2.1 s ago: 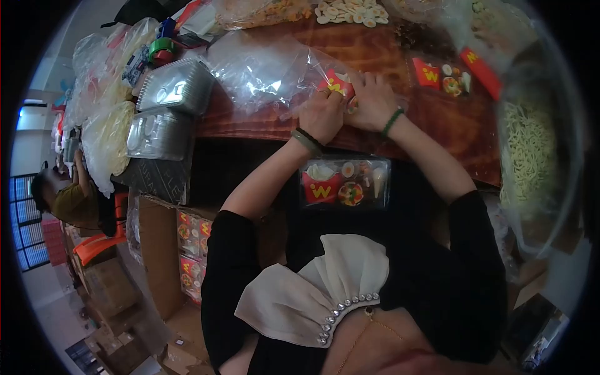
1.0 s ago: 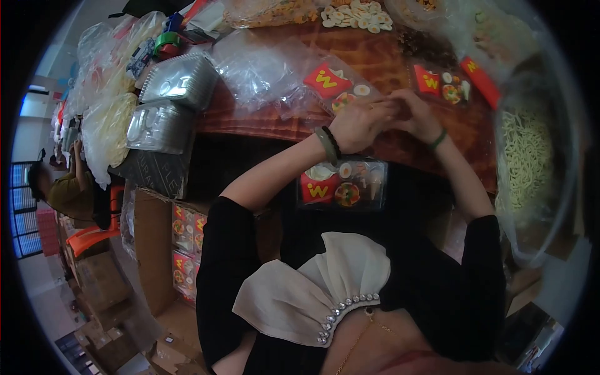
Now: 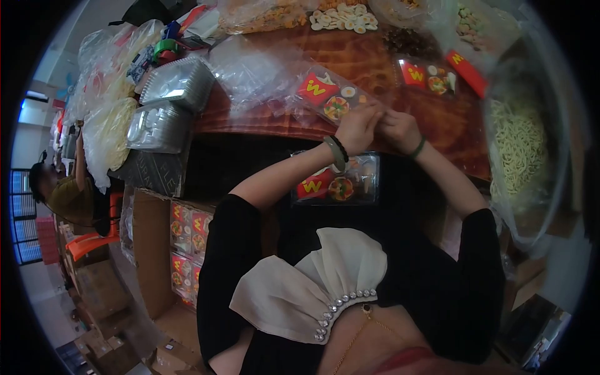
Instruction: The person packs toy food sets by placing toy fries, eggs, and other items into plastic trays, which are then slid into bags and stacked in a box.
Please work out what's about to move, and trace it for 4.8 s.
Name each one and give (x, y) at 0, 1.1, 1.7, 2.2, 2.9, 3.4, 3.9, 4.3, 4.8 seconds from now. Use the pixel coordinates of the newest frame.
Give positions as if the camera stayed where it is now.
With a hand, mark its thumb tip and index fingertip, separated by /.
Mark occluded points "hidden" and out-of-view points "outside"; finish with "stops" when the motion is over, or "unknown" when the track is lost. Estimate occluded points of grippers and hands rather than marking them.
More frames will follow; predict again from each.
toy food set in clear tray: (337, 103) (329, 172) (338, 166) (337, 161) (334, 167) (337, 168) (337, 138) (331, 185) (344, 180)
clear plastic bag: (337, 101) (327, 158) (334, 154) (333, 146) (331, 162) (334, 164) (332, 139) (328, 186) hidden
left hand: (378, 113)/(382, 105) (302, 93)/(323, 95) (306, 111)/(315, 107) (298, 116)/(307, 114) (301, 151)/(301, 151) (314, 140)/(314, 130) (340, 223)/(358, 203) (312, 185)/(295, 161) (286, 171)/(274, 144)
right hand: (380, 128)/(375, 124) (354, 112)/(350, 112) (306, 106)/(304, 100) (395, 36)/(385, 36) (364, 128)/(362, 128) (369, 127)/(367, 128) (369, 125)/(350, 127) (337, 193)/(345, 166) (184, 81)/(183, 76)

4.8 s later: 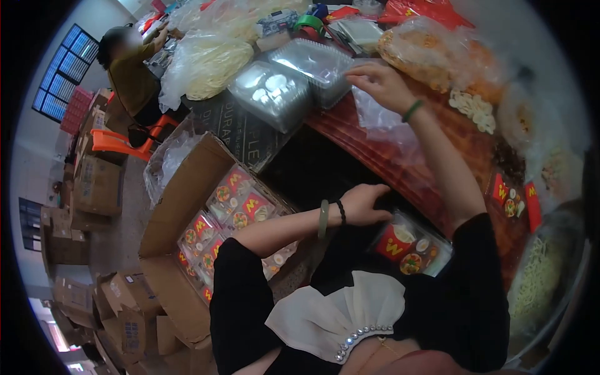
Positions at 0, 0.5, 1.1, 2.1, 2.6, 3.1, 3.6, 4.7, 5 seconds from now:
toy food set in clear tray: (509, 197) (509, 197) (509, 197) (507, 202) (498, 201) (488, 198) (484, 201) (456, 188) (453, 180)
clear plastic bag: hidden hidden hidden hidden (432, 142) (425, 133) stops
left hand: (387, 219)/(385, 188) (324, 105)/(318, 85) (319, 93)/(314, 76) (475, 181)/(475, 160) (435, 178)/(438, 162) (438, 166)/(439, 150) (430, 159)/(427, 153) (433, 169)/(440, 165) (430, 170)/(429, 168)
right hand: (352, 81)/(349, 74) (314, 77)/(324, 76) (324, 69)/(327, 66) (505, 221)/(517, 187) (487, 219)/(504, 187) (478, 215)/(496, 183) (473, 219)/(488, 185) (448, 201)/(463, 163) (443, 197)/(457, 164)

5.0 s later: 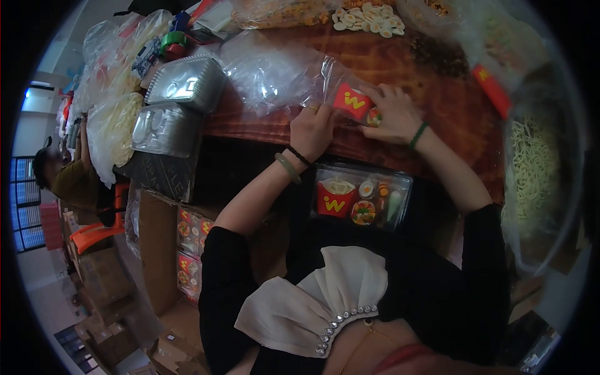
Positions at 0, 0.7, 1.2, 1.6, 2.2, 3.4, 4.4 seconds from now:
toy food set in clear tray: (367, 108) (359, 115) (325, 90) (342, 153) (348, 188) (345, 193) (363, 208)
clear plastic bag: (305, 82) (336, 97) (321, 87) (344, 129) (348, 175) (345, 188) (362, 208)
left hand: (331, 112)/(329, 111) (349, 106)/(350, 86) (358, 126)/(365, 107) (329, 106)/(353, 89) (318, 122)/(325, 120) (301, 160)/(303, 151) (338, 204)/(302, 162)
right hand: (367, 130)/(364, 87) (392, 153)/(375, 113) (360, 116)/(367, 95) (379, 103)/(382, 93) (324, 117)/(322, 108) (384, 152)/(382, 158) (377, 204)/(382, 183)

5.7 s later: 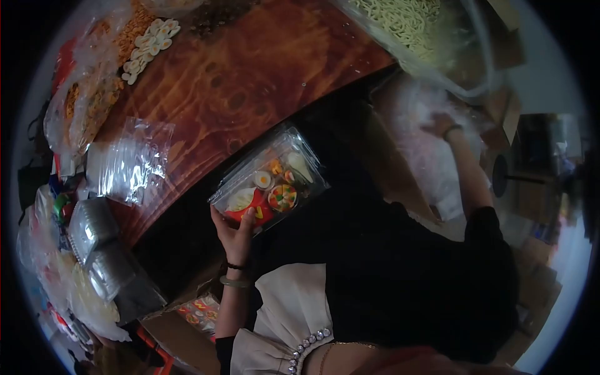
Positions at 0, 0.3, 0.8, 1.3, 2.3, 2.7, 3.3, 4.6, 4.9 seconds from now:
toy food set in clear tray: (268, 186) (275, 181) (257, 179) (237, 191) (258, 227) (253, 235) outside (253, 358) (258, 367)
left hand: (250, 210)/(218, 196) (247, 208)/(211, 200) (248, 231)/(217, 232) (237, 232)/(208, 234) (229, 264)/(225, 236) (230, 268)/(230, 241) outside (226, 373)/outside (134, 345)/(125, 354)
right hand: (425, 128)/(432, 117) (387, 103)/(390, 92) (249, 195)/(229, 168) (236, 231)/(225, 216) (219, 233)/(184, 199) (207, 241)/(189, 204) (189, 267)/(164, 256) (169, 280)/(147, 276) (105, 286)/(95, 274)

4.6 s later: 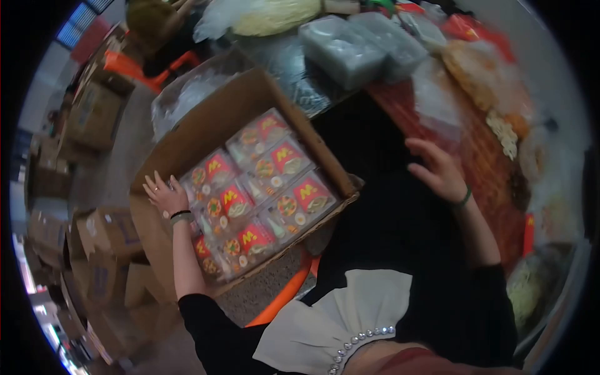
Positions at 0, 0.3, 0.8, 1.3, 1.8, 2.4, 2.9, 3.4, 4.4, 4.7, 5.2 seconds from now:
toy food set in clear tray: (187, 208) (176, 214) stops
small stack of clear plastic trays: hidden hidden (333, 35) (328, 36) (330, 34) (393, 19) (471, 72) (498, 132) (462, 124) (503, 134) (502, 147)
left hand: (171, 173)/(156, 167) (283, 57)/(267, 33) (312, 61)/(293, 55) (333, 54)/(307, 46) (331, 54)/(301, 40) (369, 18)/(396, 17) (462, 53)/(473, 62) (498, 136)/(497, 128) (462, 109)/(468, 118) (499, 140)/(493, 118) (504, 145)/(511, 161)
right hand: (412, 169)/(411, 141) (374, 58)/(378, 47) (334, 54)/(342, 47) (339, 57)/(344, 54) (347, 41)/(349, 44) (415, 59)/(417, 57) (442, 111)/(457, 103) (503, 152)/(499, 147) (525, 173)/(520, 173) (520, 163)/(521, 163) (502, 163)/(495, 164)

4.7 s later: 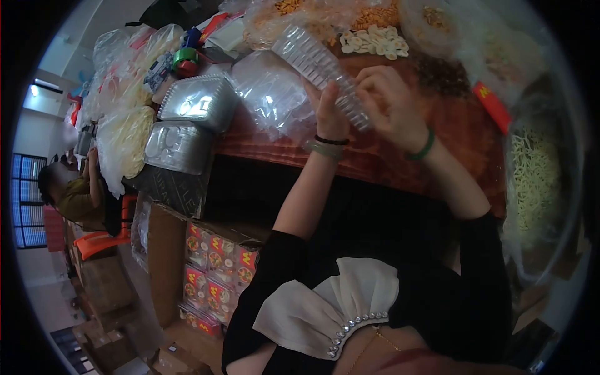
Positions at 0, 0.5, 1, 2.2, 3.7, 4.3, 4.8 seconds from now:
small stack of clear plastic trays: (322, 77) (328, 96) (326, 97) (384, 111) (366, 129) (292, 182) (371, 145)
clear plastic tray: hidden hidden hidden hidden hidden (385, 149) (412, 142)
left hand: (329, 85)/(313, 62) (315, 103)/(362, 91) (339, 108)/(357, 95) (406, 121)/(370, 84) (371, 139)/(354, 104) (307, 205)/(291, 155) (377, 171)/(376, 125)
right hand: (365, 88)/(368, 85) (347, 112)/(345, 116) (352, 114)/(353, 113) (412, 126)/(409, 125) (387, 148)/(374, 151) (411, 126)/(410, 133) (393, 179)/(389, 172)

